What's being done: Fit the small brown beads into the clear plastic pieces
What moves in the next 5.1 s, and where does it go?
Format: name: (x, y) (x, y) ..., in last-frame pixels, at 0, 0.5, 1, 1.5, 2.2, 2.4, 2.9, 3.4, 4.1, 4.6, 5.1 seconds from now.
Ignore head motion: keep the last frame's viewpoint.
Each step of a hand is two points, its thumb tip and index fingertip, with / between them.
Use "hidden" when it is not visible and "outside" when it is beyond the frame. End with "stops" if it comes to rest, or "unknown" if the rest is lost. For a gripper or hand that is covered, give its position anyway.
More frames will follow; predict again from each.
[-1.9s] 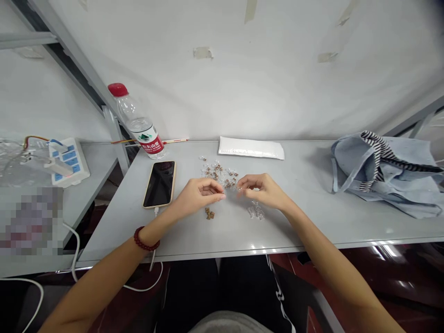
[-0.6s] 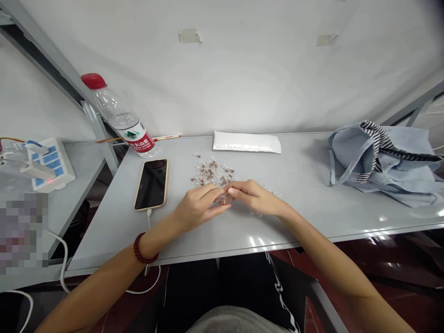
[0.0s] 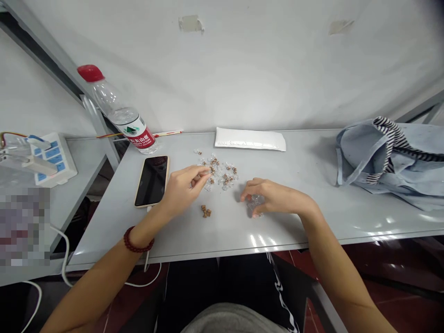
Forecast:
clear plastic piece: hidden hidden (240, 200) (240, 193) (234, 195) (232, 195) (228, 196) (222, 197) hidden hidden hidden
clear plastic piece: hidden hidden hidden hidden hidden hidden hidden hidden hidden (240, 201) (225, 196)
left hand: (208, 177)/(211, 174) (202, 209)/(206, 209) (200, 208)/(201, 211) (211, 196)/(209, 195) (228, 199)/(230, 199) (225, 198)/(233, 198) (224, 197)/(231, 195) (226, 199)/(226, 193) (203, 199)/(204, 198) (201, 200)/(203, 203) (220, 191)/(224, 191)
right hand: (253, 215)/(242, 206) (252, 206)/(241, 197) (247, 200)/(244, 203) (240, 196)/(239, 194) (225, 203)/(223, 205) (224, 200)/(225, 205) (226, 200)/(224, 203) (225, 199)/(220, 198) (265, 215)/(264, 212) (240, 205)/(243, 202) (227, 199)/(225, 196)

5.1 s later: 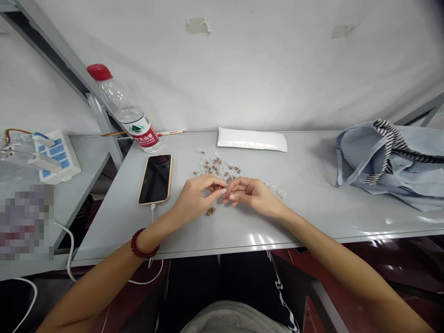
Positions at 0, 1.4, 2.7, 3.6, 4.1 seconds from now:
clear plastic piece: (228, 194) (239, 182) hidden hidden hidden
clear plastic piece: hidden hidden (245, 184) (231, 190) (232, 192)
left hand: (223, 189)/(227, 189) (222, 190)/(227, 185) (221, 204)/(223, 201) (233, 196)/(230, 198) (233, 195)/(232, 192)
right hand: (230, 197)/(228, 194) (240, 185)/(240, 184) (247, 188)/(245, 185) (229, 189)/(223, 185) (229, 191)/(223, 188)

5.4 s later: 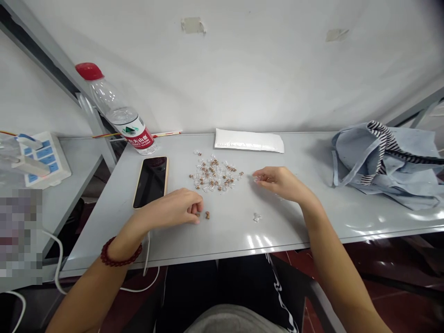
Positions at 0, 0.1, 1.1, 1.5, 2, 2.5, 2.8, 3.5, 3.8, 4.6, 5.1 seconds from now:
clear plastic piece: hidden hidden (229, 202) (228, 204) (246, 179) hidden hidden hidden hidden hidden hidden
left hand: (197, 218)/(199, 217) (199, 215)/(199, 220) (231, 208)/(223, 209) (233, 211)/(220, 210) (214, 220)/(208, 214) (208, 209)/(210, 211) (218, 206)/(215, 206) (232, 203)/(222, 205) (225, 192)/(211, 198) (215, 206)/(213, 208) (222, 204)/(220, 204)
right hand: (259, 184)/(253, 180) (252, 184)/(246, 179) (229, 208)/(220, 200) (230, 207)/(221, 203) (249, 179)/(240, 175) (260, 222)/(249, 215) (246, 203)/(239, 206) (232, 200)/(224, 206) (231, 193)/(224, 196) (271, 193)/(277, 188) (269, 198)/(269, 195)

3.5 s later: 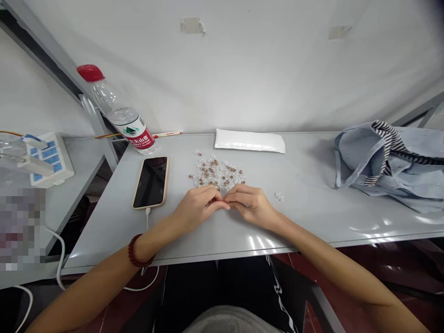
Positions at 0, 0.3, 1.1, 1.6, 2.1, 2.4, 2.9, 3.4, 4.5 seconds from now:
clear plastic piece: (279, 196) (279, 196) (273, 196) (270, 195) (247, 193) (227, 201) (227, 202) (228, 201) hidden
left hand: (229, 204)/(220, 206) (222, 192)/(209, 199) (213, 207)/(211, 209) (220, 205)/(218, 205) (227, 211)/(218, 209) (232, 211)/(219, 209) (231, 210)/(221, 211) (228, 206)/(224, 213) (186, 177)/(191, 175)
right hand: (230, 201)/(222, 207) (229, 194)/(222, 197) (270, 194)/(276, 189) (268, 199)/(268, 196) (246, 195)/(246, 196) (227, 197)/(222, 197) (227, 199)/(224, 199) (229, 198)/(227, 198) (236, 172)/(232, 173)

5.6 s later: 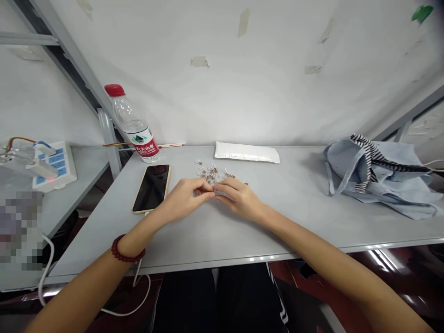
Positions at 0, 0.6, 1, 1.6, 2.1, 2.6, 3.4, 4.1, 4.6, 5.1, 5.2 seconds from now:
small brown bead: hidden hidden hidden hidden hidden (218, 194) (210, 205) (202, 213) stops
left hand: (214, 194)/(214, 196) (209, 209)/(206, 211) (205, 184)/(196, 178) (201, 184)/(203, 180) (206, 186)/(209, 182) (220, 195)/(218, 193) (206, 208)/(211, 208) (200, 194)/(201, 188) (199, 196)/(204, 192) (207, 195)/(214, 193) (206, 193)/(212, 191)
right hand: (216, 197)/(210, 195) (233, 203)/(234, 204) (235, 209)/(240, 208) (228, 192)/(226, 194) (227, 196)/(223, 198) (223, 197)/(219, 197) (234, 205)/(231, 203) (239, 211)/(235, 208) (237, 196)/(233, 200) (227, 198)/(222, 194) (225, 199)/(220, 194)

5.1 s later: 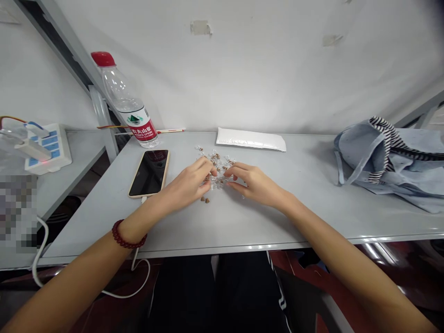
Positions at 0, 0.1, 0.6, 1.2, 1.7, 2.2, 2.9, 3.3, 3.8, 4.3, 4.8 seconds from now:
left hand: (208, 180)/(215, 178) (207, 178)/(213, 176) (222, 180)/(221, 180) (207, 194)/(208, 198) (209, 201)/(212, 198) (206, 204)/(208, 207) (208, 178)/(206, 181) (223, 181)/(222, 180) (203, 188)/(204, 191) (207, 206)/(210, 200) (207, 206)/(208, 202)
right hand: (230, 184)/(224, 180) (228, 185)/(222, 180) (225, 179)/(220, 178) (236, 177)/(235, 181) (241, 189)/(239, 187) (247, 205)/(240, 193) (233, 181)/(235, 185) (224, 187)/(220, 176) (235, 182)/(234, 182) (245, 179)/(241, 184) (250, 178)/(248, 175)

